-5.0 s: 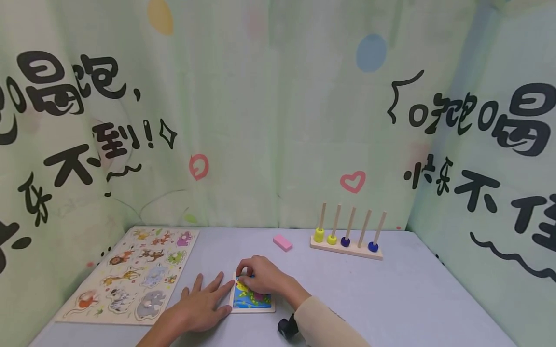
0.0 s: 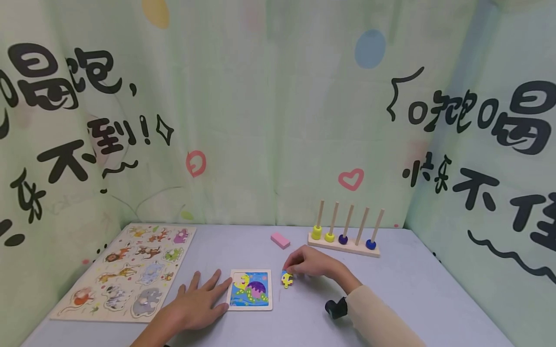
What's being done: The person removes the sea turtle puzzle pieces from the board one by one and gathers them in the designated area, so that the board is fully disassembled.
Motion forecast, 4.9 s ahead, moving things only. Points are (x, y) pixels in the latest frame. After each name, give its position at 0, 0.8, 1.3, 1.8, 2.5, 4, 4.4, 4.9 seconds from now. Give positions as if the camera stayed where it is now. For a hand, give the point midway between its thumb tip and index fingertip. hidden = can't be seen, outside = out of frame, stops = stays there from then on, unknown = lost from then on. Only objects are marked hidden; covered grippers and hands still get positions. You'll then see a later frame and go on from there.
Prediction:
right hand: (292, 269) (294, 269) (294, 270) (293, 270) (286, 265) (254, 274) stops

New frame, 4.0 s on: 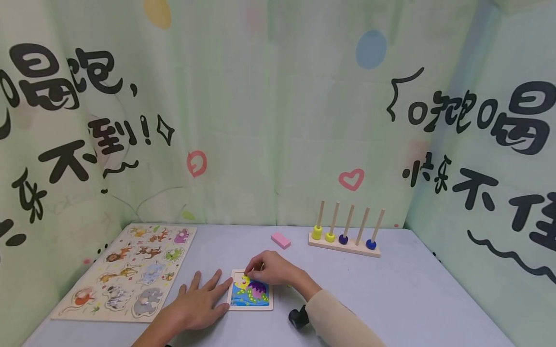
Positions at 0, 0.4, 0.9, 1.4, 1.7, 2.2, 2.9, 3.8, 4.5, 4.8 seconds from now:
blue and yellow puzzle piece: (249, 279) (249, 279) (249, 279) (249, 279) (250, 276) (251, 277) (250, 275) (252, 274) (274, 271) (288, 274)
right hand: (255, 274) (253, 273) (253, 273) (253, 274) (253, 278) (253, 279) (254, 273) (259, 266) (280, 263) (293, 265)

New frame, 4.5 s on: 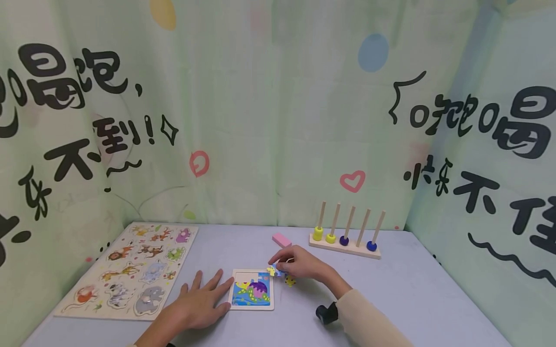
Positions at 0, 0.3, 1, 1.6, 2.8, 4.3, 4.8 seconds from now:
blue and yellow puzzle piece: (275, 271) (289, 274) (306, 279) (306, 280) (307, 279) hidden hidden
right hand: (281, 264) (294, 266) (310, 271) (310, 271) (310, 272) (280, 271) (268, 276)

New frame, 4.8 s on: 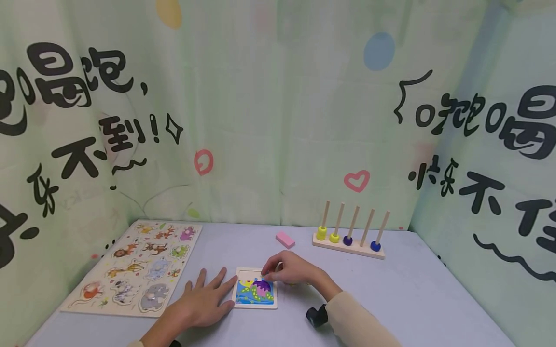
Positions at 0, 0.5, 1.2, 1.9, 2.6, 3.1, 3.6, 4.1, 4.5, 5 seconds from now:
blue puzzle piece with pink spot: (268, 277) (267, 279) (267, 279) (267, 277) (266, 274) (268, 274) (276, 273) (297, 272) (313, 275) (328, 280)
right hand: (271, 274) (271, 278) (271, 279) (271, 277) (270, 272) (275, 268) (284, 264) (304, 261) (319, 265) (333, 271)

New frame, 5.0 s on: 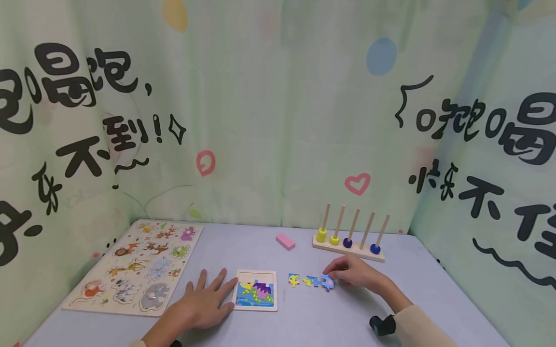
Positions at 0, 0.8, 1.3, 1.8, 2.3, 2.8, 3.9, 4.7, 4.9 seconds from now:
right hand: (332, 273) (334, 275) (333, 273) (328, 271) (301, 269) (273, 273) (251, 279) (252, 281) (251, 285)

